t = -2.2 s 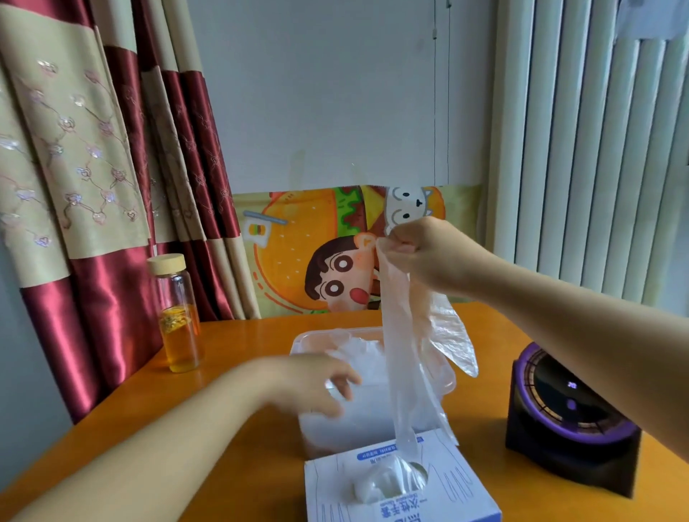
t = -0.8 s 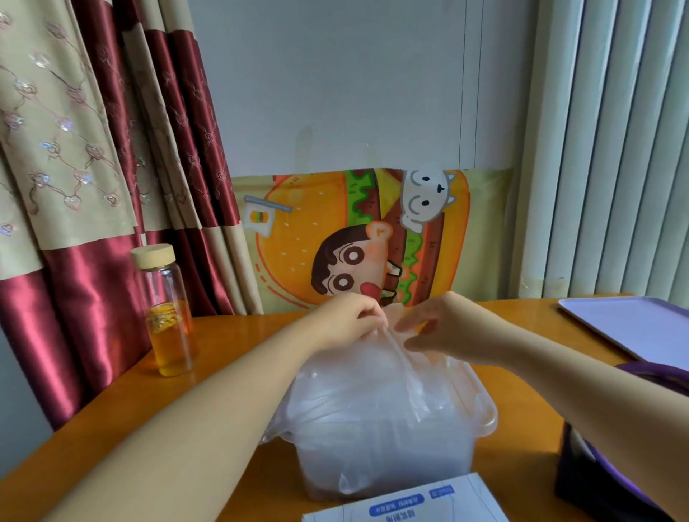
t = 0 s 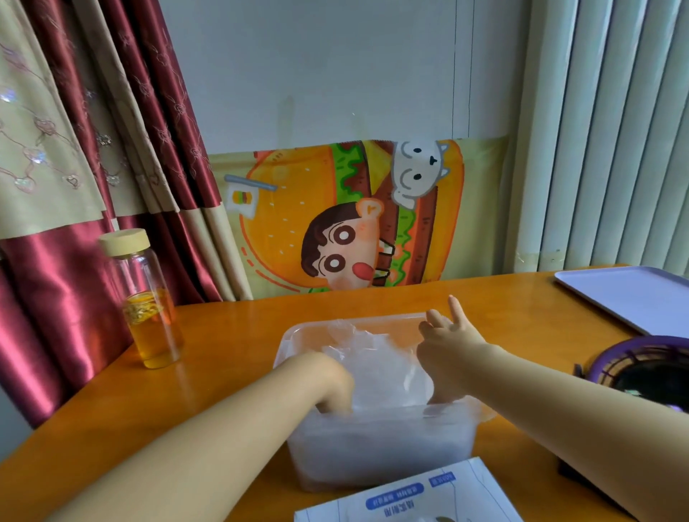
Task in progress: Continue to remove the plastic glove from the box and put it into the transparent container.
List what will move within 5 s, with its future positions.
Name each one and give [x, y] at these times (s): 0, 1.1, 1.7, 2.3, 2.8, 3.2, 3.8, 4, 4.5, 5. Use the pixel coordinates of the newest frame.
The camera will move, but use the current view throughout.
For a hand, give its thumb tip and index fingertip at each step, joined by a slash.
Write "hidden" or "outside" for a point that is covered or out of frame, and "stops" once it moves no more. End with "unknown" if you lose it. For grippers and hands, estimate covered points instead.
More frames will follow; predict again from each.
blue and white glove box: [407, 502] outside outside outside outside outside outside stops
clear plastic glove: [379, 379] [369, 397] [369, 397] [369, 397] [369, 397] [369, 397] hidden hidden hidden hidden
clear plastic glove: hidden outside outside outside outside outside outside [377, 461] [318, 378] [272, 353]
left hand: [327, 395]/[318, 408] outside/[398, 482] outside/[372, 479] outside/[359, 455] outside/[359, 453] outside/[364, 459] [410, 391]/[401, 348] [333, 333]/[343, 348] [285, 322]/[285, 316] [281, 327]/[279, 321]
right hand: [420, 397]/[425, 356] outside/[391, 510] [389, 500]/outside [397, 511]/outside [430, 458]/[429, 486] [459, 348]/[458, 370] [349, 358]/[351, 362] [409, 287]/[390, 319] [383, 339]/[414, 339] [332, 318]/[321, 277]

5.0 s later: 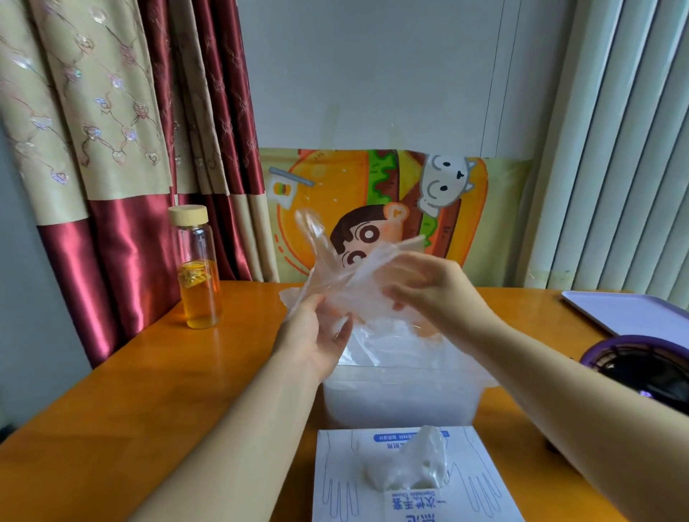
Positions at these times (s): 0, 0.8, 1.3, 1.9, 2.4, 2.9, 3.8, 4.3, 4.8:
blue and white glove box: [411, 481] [411, 481] [411, 481] [411, 481] [411, 481] [411, 481] [420, 504] [429, 518] [429, 518]
clear plastic glove: [361, 291] [287, 345] [378, 329] [407, 346] [371, 343] stops
clear plastic glove: [411, 461] [411, 461] [411, 461] [411, 461] [411, 461] [411, 461] [434, 390] [437, 382] [413, 379]
left hand: [332, 294]/[333, 288] [298, 282]/[314, 273] [369, 357]/[362, 309] [362, 359]/[369, 352] [378, 359]/[361, 345] [395, 428]/[399, 399] [392, 513]/[392, 438] [415, 366]/[361, 269] [397, 358]/[383, 296]
right hand: [380, 288]/[373, 256] [321, 343]/[306, 284] [403, 353]/[392, 290] [438, 368]/[437, 341] [426, 345]/[423, 316] [407, 464]/[373, 433] [439, 281]/[436, 309] [420, 270]/[401, 289] [424, 411]/[410, 367]

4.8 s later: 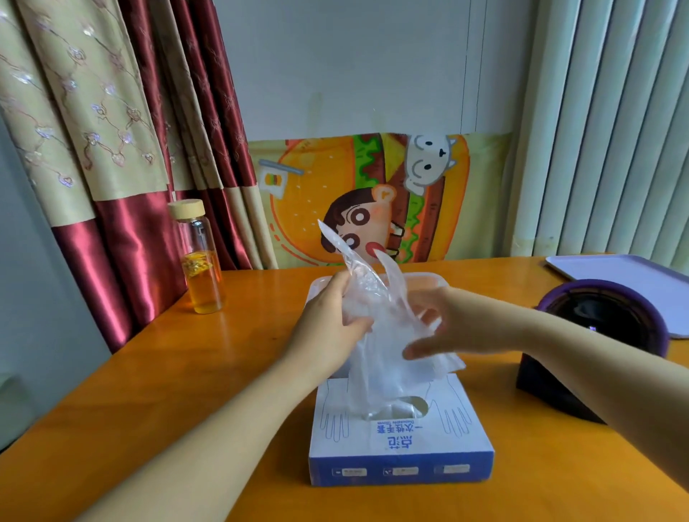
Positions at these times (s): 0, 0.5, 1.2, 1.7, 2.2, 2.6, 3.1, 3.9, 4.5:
blue and white glove box: [399, 430] [404, 429] [399, 416] stops
clear plastic glove: [388, 328] [451, 267] [436, 281] [405, 291] [340, 242] [299, 289] [287, 239] [388, 306] [389, 308]
clear plastic glove: hidden [392, 450] [393, 411] [380, 398] stops
left hand: [373, 312]/[360, 261] [385, 396]/[409, 410] [403, 367]/[378, 391] [369, 255]/[376, 243] [308, 238]/[318, 226] [264, 263]/[276, 264] [250, 204]/[258, 191] [362, 333]/[370, 317] [368, 324]/[352, 327]
right hand: [395, 351]/[385, 319] [447, 243]/[456, 263] [433, 254]/[433, 271] [373, 276]/[362, 252] [372, 219]/[375, 204] [324, 273]/[298, 246] [287, 215]/[294, 194] [422, 335]/[420, 307] [423, 327]/[426, 297]

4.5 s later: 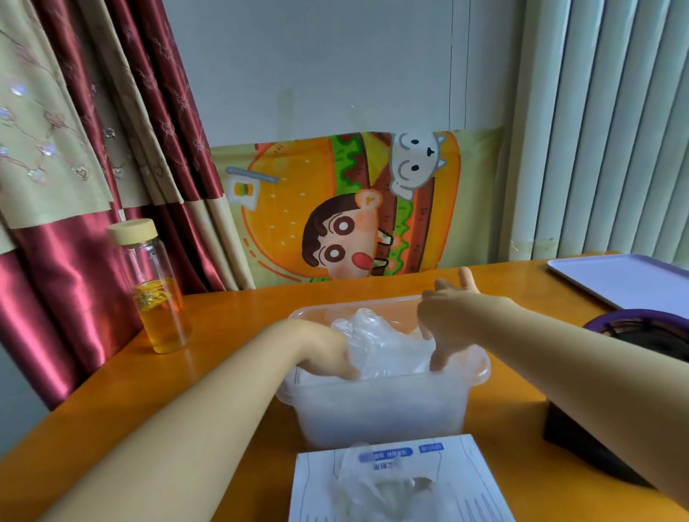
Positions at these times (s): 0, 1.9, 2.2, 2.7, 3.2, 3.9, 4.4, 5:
clear plastic glove: [382, 347] hidden hidden hidden [361, 390] [361, 390] hidden hidden
clear plastic glove: [382, 492] [373, 348] [397, 358] [345, 317] [291, 313] [291, 325] [379, 331] [370, 343]
left hand: [358, 369]/[339, 371] [293, 326]/[379, 319] [363, 323]/[386, 317] [307, 288]/[333, 291] [218, 314]/[239, 318] [248, 288]/[231, 247] [361, 353]/[361, 353] [354, 385]/[372, 368]
right hand: [426, 370]/[426, 328] [399, 328]/[391, 312] [410, 328]/[401, 298] [372, 319]/[362, 277] [338, 246]/[310, 213] [284, 265]/[248, 215] [420, 350]/[404, 301] [378, 371]/[358, 339]

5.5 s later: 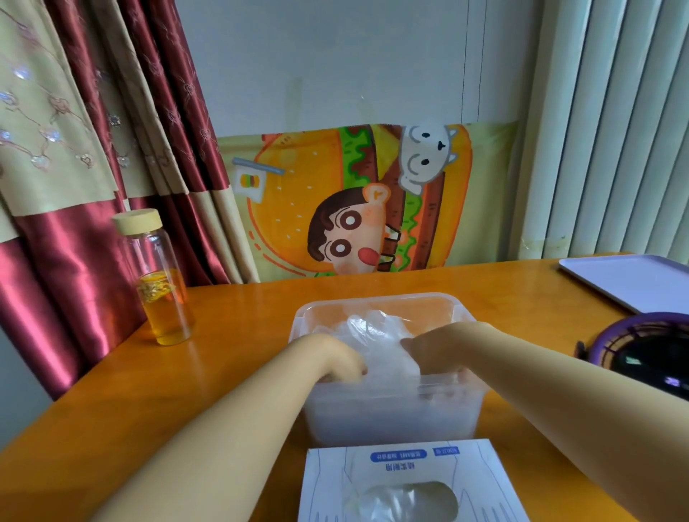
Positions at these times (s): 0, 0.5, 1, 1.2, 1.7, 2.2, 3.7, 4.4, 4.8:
blue and white glove box: [409, 487] [409, 487] [416, 518] [414, 515] [418, 517] outside outside outside outside
clear plastic glove: [379, 347] [363, 466] stops
clear plastic glove: [390, 504] [390, 504] [386, 505] [378, 498] [387, 497] [413, 517] [393, 439] [409, 425] [407, 403]
left hand: [352, 380]/[358, 372] [330, 319]/[330, 300] outside/[388, 475] outside/[380, 465] outside/[373, 457] outside/[374, 461] outside/[377, 470] outside/[376, 459] [433, 481]/[429, 389]
right hand: [415, 398]/[399, 343] [406, 364]/[392, 369] [398, 515]/[365, 501] [374, 500]/[376, 501] [394, 507]/[363, 509] [398, 501]/[394, 501] [375, 399]/[393, 334] [418, 386]/[411, 373] [419, 384]/[407, 403]

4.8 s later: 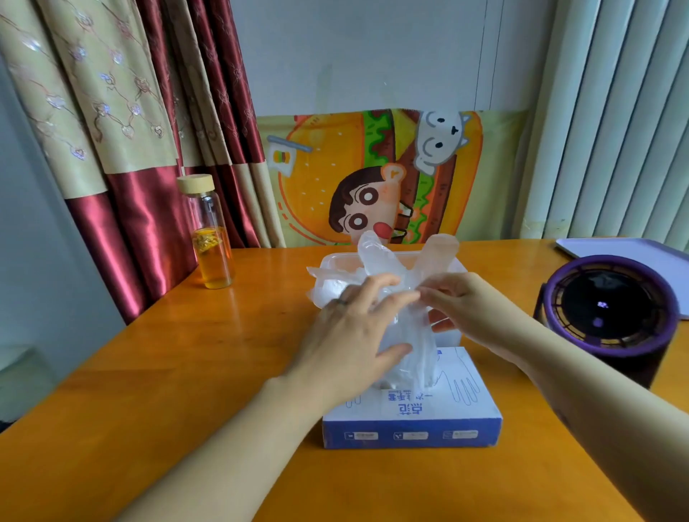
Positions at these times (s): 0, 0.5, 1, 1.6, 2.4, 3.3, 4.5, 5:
clear plastic glove: [404, 296] [445, 270] [437, 284] [349, 248] [322, 244] [398, 289] [388, 281] [388, 281]
clear plastic glove: hidden [373, 344] [378, 370] [378, 370] [378, 370] [378, 370] [378, 370] [394, 377]
left hand: [417, 337]/[419, 286] [416, 373]/[415, 366] [395, 250]/[351, 175] [339, 207]/[332, 231] [287, 235]/[296, 237] [369, 306]/[368, 298] [372, 265]/[374, 267] [379, 369]/[413, 339]
right hand: [413, 288]/[404, 302] [467, 215]/[449, 224] [409, 228]/[386, 237] [395, 219]/[409, 200] [352, 233]/[337, 198] [427, 315]/[426, 281] [418, 280]/[421, 270] [423, 423]/[396, 357]

